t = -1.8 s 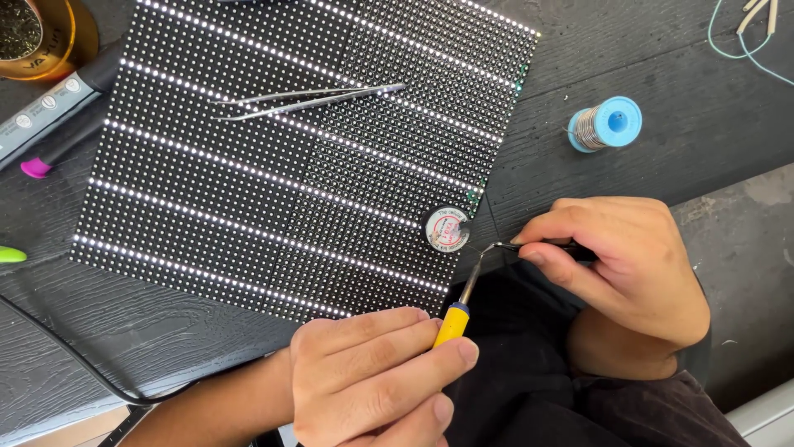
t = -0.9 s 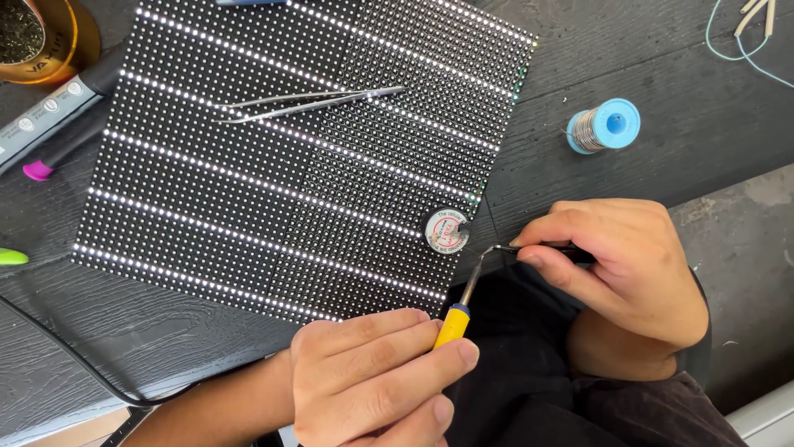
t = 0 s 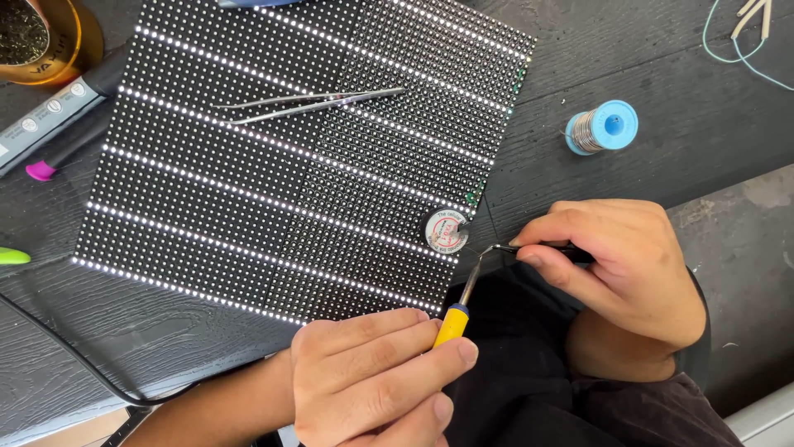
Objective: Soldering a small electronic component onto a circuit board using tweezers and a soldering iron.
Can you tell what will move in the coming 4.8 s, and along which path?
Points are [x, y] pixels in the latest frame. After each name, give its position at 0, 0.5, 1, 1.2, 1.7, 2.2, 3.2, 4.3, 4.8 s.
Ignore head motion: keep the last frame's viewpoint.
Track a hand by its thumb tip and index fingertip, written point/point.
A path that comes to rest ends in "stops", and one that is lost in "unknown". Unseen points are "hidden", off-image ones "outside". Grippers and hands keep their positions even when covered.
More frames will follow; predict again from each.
yellow and blue soldering iron: [452, 328] [451, 329] [451, 329] [452, 329] [452, 329] [452, 330] [452, 332] outside hidden
black curved tweezers: [561, 251] [561, 251] [560, 251] [560, 251] [561, 252] [562, 252] [561, 251] [567, 251] [675, 177]
left hand: [437, 375]/[456, 352] [437, 378]/[456, 355] [439, 385]/[456, 355] [439, 385]/[456, 354] [440, 384]/[457, 354] [442, 389]/[456, 356] [440, 388]/[457, 354] outside unknown
right hand: [524, 250]/[524, 248] [524, 249]/[525, 247] [522, 251]/[522, 249] [525, 254]/[525, 249] [523, 251]/[523, 249] [524, 253]/[524, 248] [526, 253]/[525, 248] [541, 265]/[526, 251] [680, 206]/[678, 160]

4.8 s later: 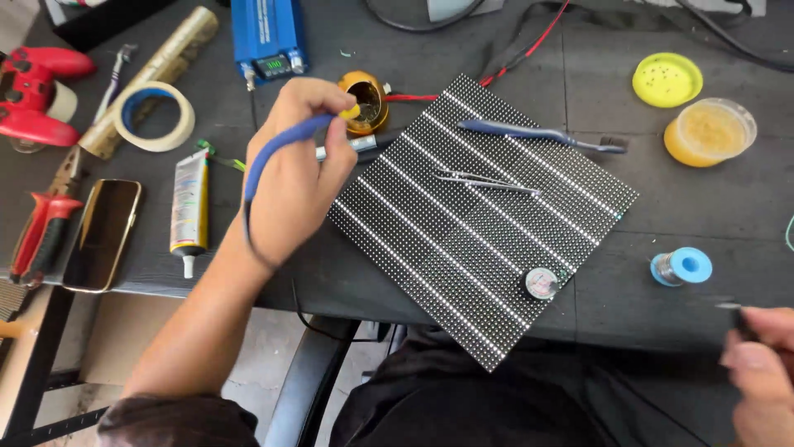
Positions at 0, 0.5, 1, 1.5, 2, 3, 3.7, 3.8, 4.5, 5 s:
yellow and blue soldering iron: [347, 113] [352, 106] [343, 109] [516, 196] [701, 333] outside outside outside outside [788, 246]
black curved tweezers: [744, 328] [770, 302] [769, 286] [789, 277] stops
silver tweezers: [486, 183] [486, 183] [486, 183] [486, 183] [486, 183] [486, 183] [513, 167] [517, 165] [547, 148] [595, 170]
small round white solder wick spool: [541, 283] [541, 283] [541, 283] [541, 283] [541, 283] [541, 283] [616, 185] [609, 177] stops
blue spool of solder wire: [681, 267] [681, 267] [681, 267] [681, 267] [775, 250] [751, 241] stops
left hand: [335, 122]/[342, 103] [341, 105]/[353, 94] [331, 104]/[344, 98] [491, 261]/[501, 222] [728, 434]/[722, 387] [554, 254]/[620, 259] [623, 190]/[677, 179] [622, 190]/[678, 165] [558, 161]/[556, 155] [643, 165]/[629, 167]
right hand: [741, 346]/[745, 312] [767, 331]/[775, 295] [768, 295]/[773, 265] [710, 292]/[739, 244] [764, 288]/outside outside [793, 324]/[788, 304] [791, 323]/[789, 304] [792, 313]/[783, 296] [785, 263]/[765, 240]

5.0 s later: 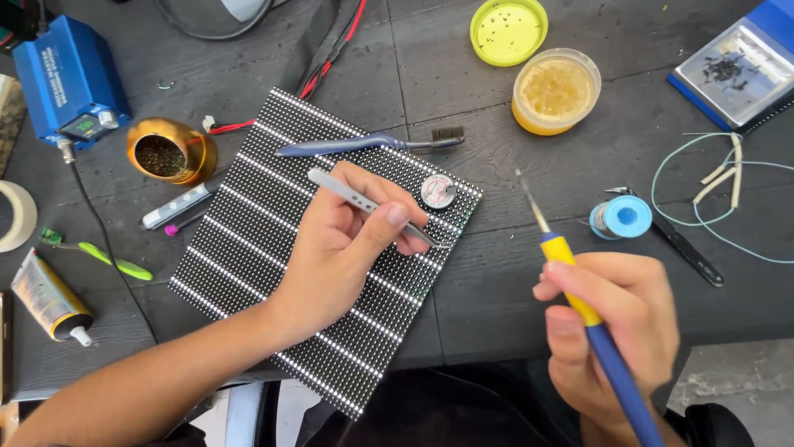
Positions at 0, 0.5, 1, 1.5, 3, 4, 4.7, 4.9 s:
yellow and blue soldering iron: [572, 282] [558, 274] [561, 274] [561, 275] [550, 274] [539, 296] [513, 277] [511, 279]
silver tweezers: [376, 210] [388, 201] [390, 187] [388, 187] [418, 119] [412, 141] [411, 170] [413, 169]
small round white solder wick spool: [438, 191] [438, 191] [438, 191] [438, 191] [452, 137] [459, 148] stops
left hand: [399, 210]/[392, 210] [419, 204]/[416, 201] [423, 190]/[416, 185] [420, 190]/[413, 184] [442, 127]/[445, 128] [435, 148]/[438, 142] [442, 172]/[447, 159] [445, 172]/[450, 160]
right hand: [562, 311]/[556, 272] [549, 299]/[546, 268] [553, 296]/[547, 269] [555, 299]/[549, 269] [547, 304]/[540, 265] [531, 329]/[526, 282] [500, 304]/[499, 268] [498, 305]/[500, 268]

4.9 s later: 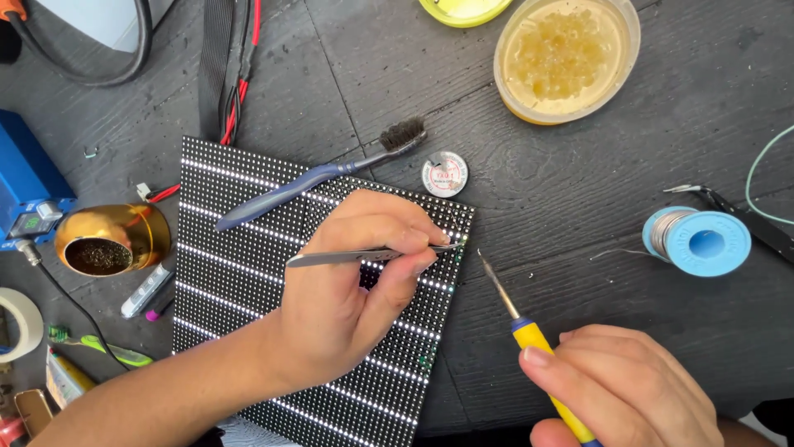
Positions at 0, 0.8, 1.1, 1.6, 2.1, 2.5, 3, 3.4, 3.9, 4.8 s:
yellow and blue soldering iron: [552, 380] [540, 369] stops
silver tweezers: [372, 255] [378, 242] [381, 242] [381, 237] [381, 234] [381, 234] [384, 235] [385, 235] [380, 228] [383, 241]
left hand: [419, 257]/[421, 242] [419, 244]/[427, 231] [421, 244]/[429, 230] [422, 242]/[431, 226] [417, 244]/[433, 225] [418, 243]/[429, 221] [418, 243]/[431, 221] [422, 245]/[432, 224] [418, 240]/[427, 219] [424, 248]/[425, 223]
right hand: [538, 431]/[533, 360] [533, 408]/[523, 350] [532, 407]/[522, 349] [524, 396]/[517, 345] [525, 403]/[519, 348] [524, 401]/[518, 349] [527, 400]/[518, 350] stops

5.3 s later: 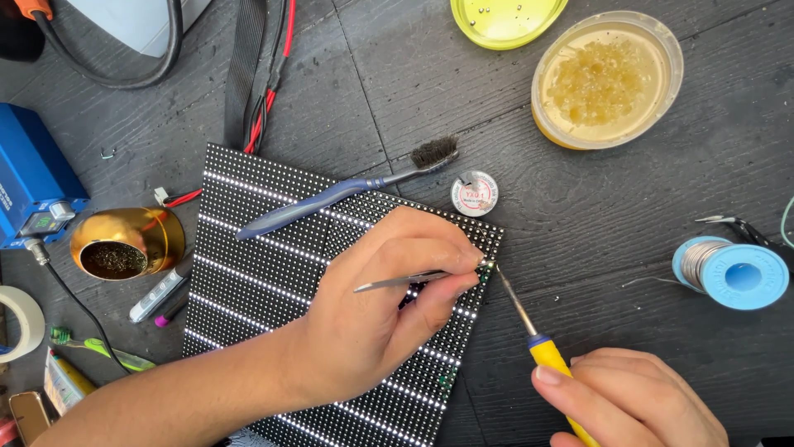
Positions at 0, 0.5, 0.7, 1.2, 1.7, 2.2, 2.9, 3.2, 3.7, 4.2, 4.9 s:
silver tweezers: [419, 277] [418, 281] [419, 295] [422, 308] [424, 332] [440, 364] [436, 362] [416, 326] [417, 280] [405, 258] [408, 264]
left hand: [463, 280]/[464, 257] [460, 285]/[462, 261] [462, 290]/[466, 270] [463, 298]/[470, 278] [472, 310]/[472, 291] [475, 325]/[482, 301] [472, 320]/[482, 304] [469, 309]/[473, 286] [458, 285]/[464, 262] [448, 268]/[455, 252] [451, 270]/[454, 252]

